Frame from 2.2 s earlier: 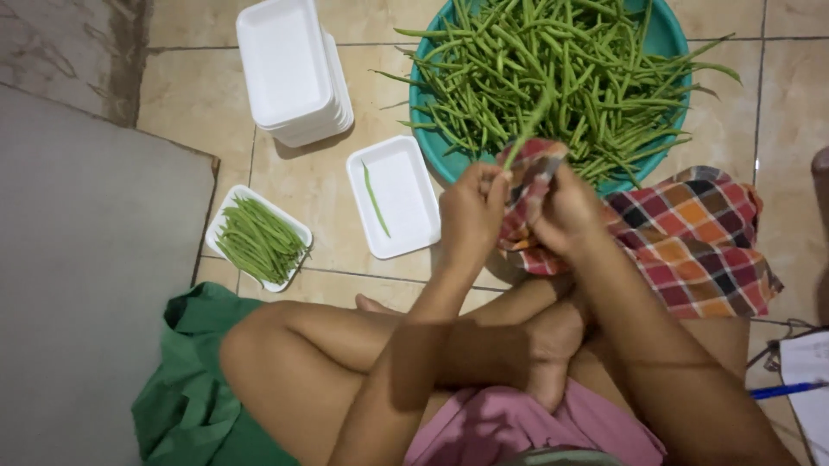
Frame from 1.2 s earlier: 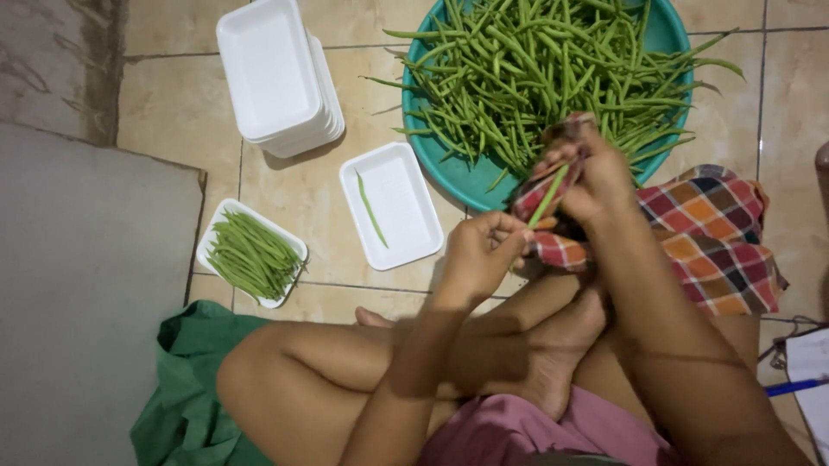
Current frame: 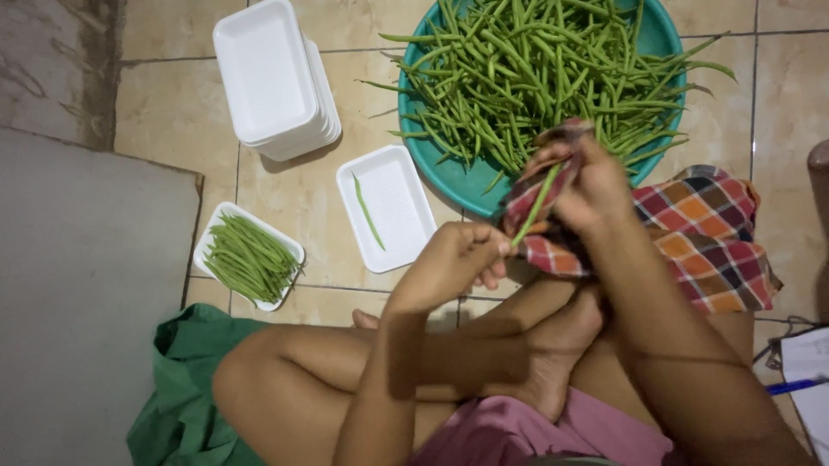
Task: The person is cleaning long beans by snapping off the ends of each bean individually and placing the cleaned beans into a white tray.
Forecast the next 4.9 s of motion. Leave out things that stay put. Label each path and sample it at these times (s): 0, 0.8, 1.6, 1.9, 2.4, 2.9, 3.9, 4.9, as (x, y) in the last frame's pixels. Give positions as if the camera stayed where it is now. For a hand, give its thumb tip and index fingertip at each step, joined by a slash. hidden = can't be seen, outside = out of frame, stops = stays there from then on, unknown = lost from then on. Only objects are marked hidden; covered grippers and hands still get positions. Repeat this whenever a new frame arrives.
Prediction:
red and orange plaid cloth: (658, 233) (644, 234) (649, 233) (656, 230) (651, 226) (643, 230) (642, 229) (681, 227)
long green bean: (544, 192) (499, 221) (531, 189) (538, 194) (488, 154) (516, 148) (491, 145) (553, 201)
left hand: (502, 247)/(511, 254) (483, 212)/(469, 213) (512, 246)/(507, 255) (509, 256)/(503, 267) (464, 223)/(479, 238) (491, 219)/(499, 242) (473, 217)/(482, 236) (506, 259)/(490, 283)
right hand: (589, 115)/(563, 138) (507, 165)/(502, 193) (544, 142)/(537, 158) (570, 123)/(545, 138) (579, 126)/(542, 131) (509, 175)/(509, 195) (538, 142)/(496, 156) (630, 104)/(621, 127)

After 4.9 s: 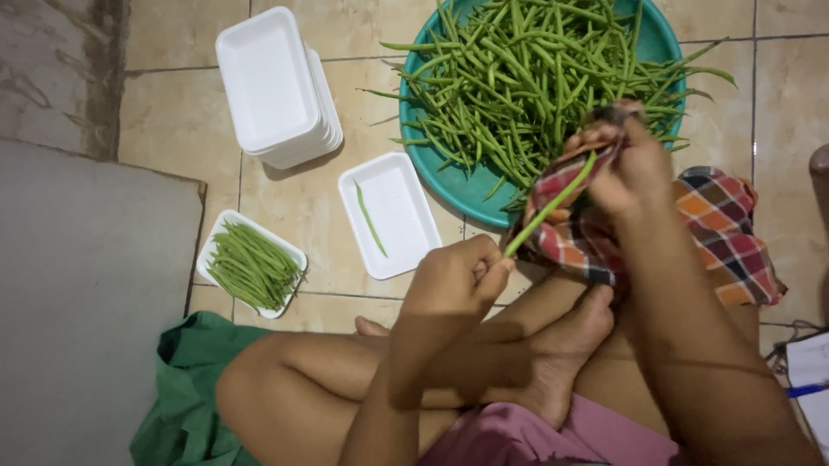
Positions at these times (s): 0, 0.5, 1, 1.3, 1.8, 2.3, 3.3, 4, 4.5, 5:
red and orange plaid cloth: (684, 230) (650, 231) (652, 238) (651, 246) (640, 248) (640, 246) (642, 243) (641, 234) (643, 233) (651, 230)
long green bean: (554, 205) (529, 183) (487, 223) (434, 201) (361, 205) (369, 221) (368, 211) stops
curved green bean: hidden hidden hidden hidden hidden hidden (460, 161) (512, 197) (506, 170) (535, 196)
left hand: (507, 263)/(491, 286) (512, 252)/(500, 258) (472, 193)/(471, 200) (403, 174)/(413, 172) (339, 162)/(332, 160) (367, 183)/(362, 183) (455, 167)/(456, 160) (503, 226)/(503, 225) (488, 208)/(493, 220) (527, 232)/(521, 244)
right hand: (632, 107)/(622, 129) (544, 145)/(533, 171) (492, 203)/(495, 233) (485, 215)/(498, 246) (508, 202)/(518, 231) (508, 199)/(513, 228) (512, 193)/(510, 212) (528, 157)/(518, 170) (504, 187)/(505, 201) (563, 133)/(543, 149)

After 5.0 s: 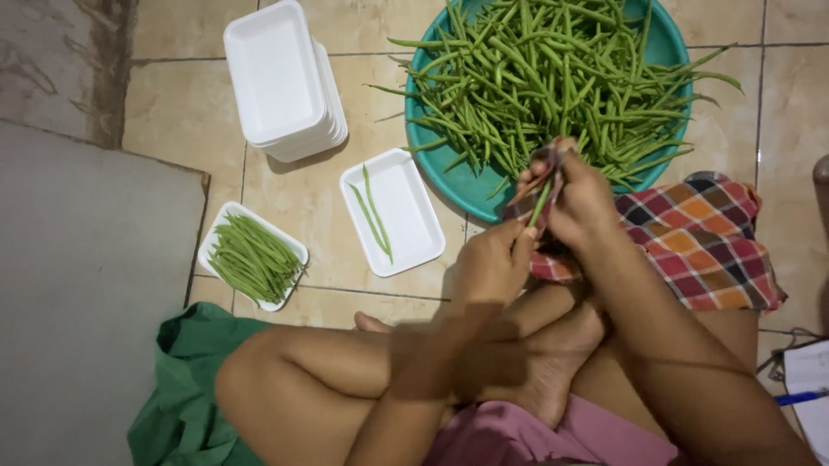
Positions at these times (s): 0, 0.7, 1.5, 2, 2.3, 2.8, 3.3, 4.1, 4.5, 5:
red and orange plaid cloth: (658, 238) (654, 239) (663, 240) (662, 233) (658, 239) (661, 243) (656, 256) (649, 257) (651, 251) (651, 243)
curved green bean: (541, 201) (507, 160) (558, 195) (528, 168) (535, 193) (492, 204) (379, 199) (383, 205) (386, 214) (386, 214)
thick green bean: hidden hidden hidden hidden hidden hidden hidden hidden (470, 159) (492, 167)
left hand: (533, 236)/(526, 248) (491, 206)/(517, 218) (534, 231)/(541, 258) (508, 216)/(518, 233) (514, 223)/(505, 232) (489, 194)/(490, 196) (362, 172)/(360, 174) (402, 191)/(389, 186) (463, 188)/(464, 176) (486, 203)/(489, 191)
right hand: (572, 138)/(551, 153) (537, 152)/(511, 204) (590, 134)/(554, 150) (585, 139)/(568, 156) (547, 154)/(542, 183) (506, 205)/(512, 229) (510, 209)/(516, 228) (510, 211)/(505, 232) (500, 209)/(501, 233) (536, 181)/(525, 198)

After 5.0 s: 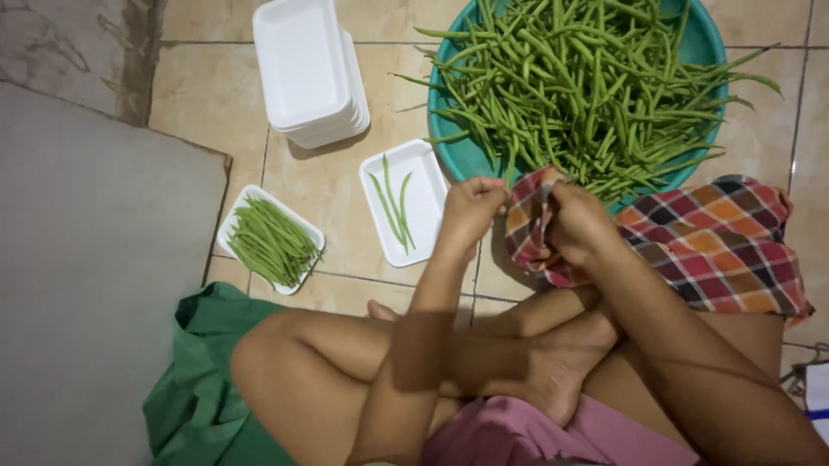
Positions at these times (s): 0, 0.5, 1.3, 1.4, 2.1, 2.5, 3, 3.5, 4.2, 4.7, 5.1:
red and orange plaid cloth: (671, 243) (672, 239) (690, 234) (679, 233) (680, 235) (707, 237) (679, 238) (672, 243) (661, 251) stops
thick green bean: (510, 162) (543, 167) (553, 155) (540, 149) (573, 194) (563, 156) (560, 229) (490, 199) (405, 210) (409, 224) (407, 221)
left hand: (502, 198)/(506, 186) (535, 234)/(533, 235) (520, 235)/(530, 235) (516, 224)/(529, 226) (549, 244)/(538, 263) (524, 229)/(531, 257) (517, 213)/(513, 221) (473, 185)/(476, 176) (395, 165)/(392, 161) (405, 179)/(403, 181) (442, 165)/(427, 136)
right hand: (554, 177)/(543, 194) (548, 168)/(538, 188) (636, 108)/(612, 128) (592, 127)/(545, 157) (602, 133)/(589, 158) (670, 116)/(634, 119) (562, 164)/(540, 191) (510, 219)/(511, 248) (520, 220)/(521, 242) stops

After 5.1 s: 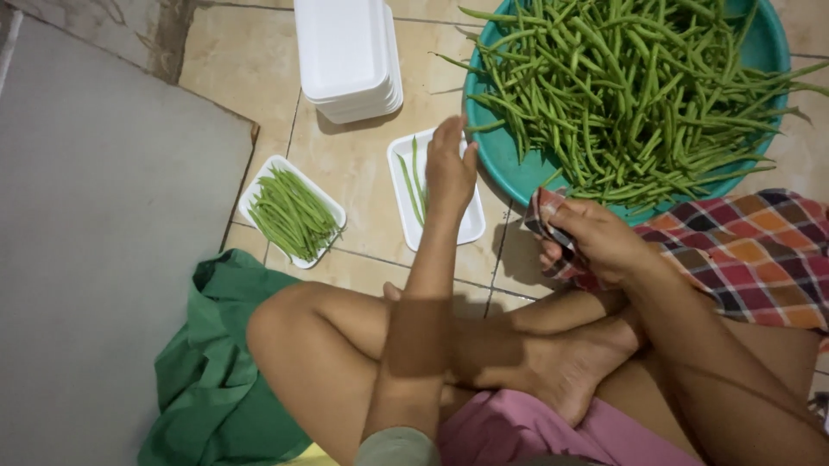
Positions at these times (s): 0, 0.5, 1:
green bean: (486, 127) (514, 135) (558, 147)
left hand: (476, 148)/(464, 118) (526, 176)/(524, 172) (556, 216)/(553, 214)
right hand: (548, 208)/(551, 227) (555, 158)/(549, 192) (550, 175)/(561, 194)

